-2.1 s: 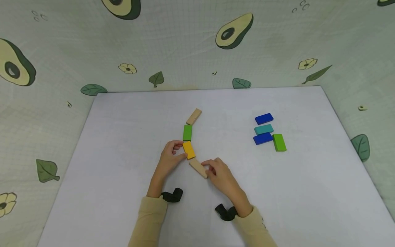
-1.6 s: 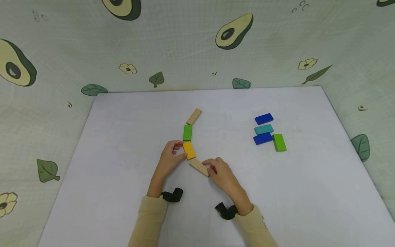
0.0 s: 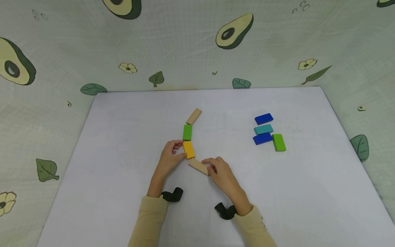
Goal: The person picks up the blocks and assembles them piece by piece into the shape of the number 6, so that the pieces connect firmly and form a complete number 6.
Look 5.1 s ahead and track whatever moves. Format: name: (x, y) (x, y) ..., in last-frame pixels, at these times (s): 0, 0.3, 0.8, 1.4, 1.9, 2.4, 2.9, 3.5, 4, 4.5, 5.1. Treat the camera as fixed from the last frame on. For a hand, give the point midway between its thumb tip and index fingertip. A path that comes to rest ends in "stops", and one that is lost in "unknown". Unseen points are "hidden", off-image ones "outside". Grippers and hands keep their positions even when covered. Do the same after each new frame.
right hand: (206, 167) (206, 167) (207, 165) (214, 162) (231, 155) (259, 146) (270, 141) (270, 140) (270, 141) (270, 142) (264, 146)

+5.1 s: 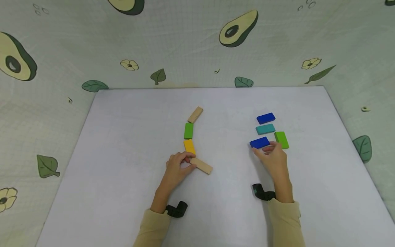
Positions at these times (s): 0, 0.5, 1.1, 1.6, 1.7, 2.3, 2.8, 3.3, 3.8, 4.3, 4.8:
blue block: (260, 143) (247, 152) (232, 161) (227, 164) (226, 164) (223, 166) stops
right hand: (266, 146) (253, 156) (237, 166) (232, 169) (232, 170) (230, 170) (230, 171) (230, 171) (231, 167) (252, 151) (269, 139)

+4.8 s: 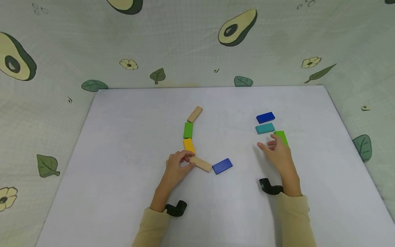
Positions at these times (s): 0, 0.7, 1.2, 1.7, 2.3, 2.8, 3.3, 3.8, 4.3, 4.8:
teal block: (265, 128) (265, 128) (265, 128) (265, 128) (266, 129) (265, 131) (251, 138) (241, 146) (235, 148) (233, 148)
left hand: (195, 162) (194, 159) (186, 148) stops
right hand: (268, 139) (273, 131) (272, 131) (272, 132) (272, 133) (272, 133) (258, 140) (247, 147) (241, 149) (239, 149)

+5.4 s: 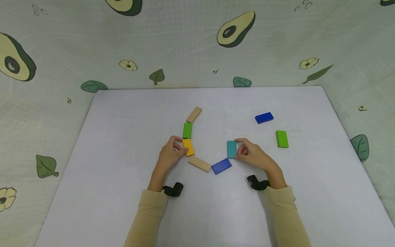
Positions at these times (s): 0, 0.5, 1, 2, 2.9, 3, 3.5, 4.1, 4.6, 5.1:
right hand: (237, 150) (236, 150) (237, 151) (266, 133) (288, 138) (288, 138) (288, 142) (287, 143) (288, 143) (284, 143)

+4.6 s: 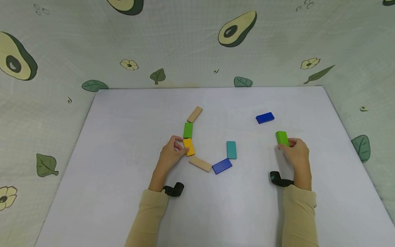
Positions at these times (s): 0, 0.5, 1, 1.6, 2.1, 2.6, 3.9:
green block: (282, 139) (279, 139) (269, 139) (259, 137) (250, 135) (239, 134) (225, 133)
right hand: (289, 143) (285, 143) (276, 143) (266, 141) (257, 140) (245, 138) (231, 131)

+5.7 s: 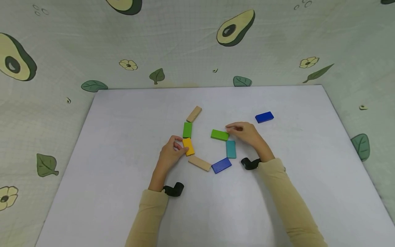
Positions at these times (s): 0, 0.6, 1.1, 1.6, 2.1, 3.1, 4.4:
right hand: (229, 129) (253, 119) (273, 113) (273, 117) (271, 118) (270, 118) (265, 120)

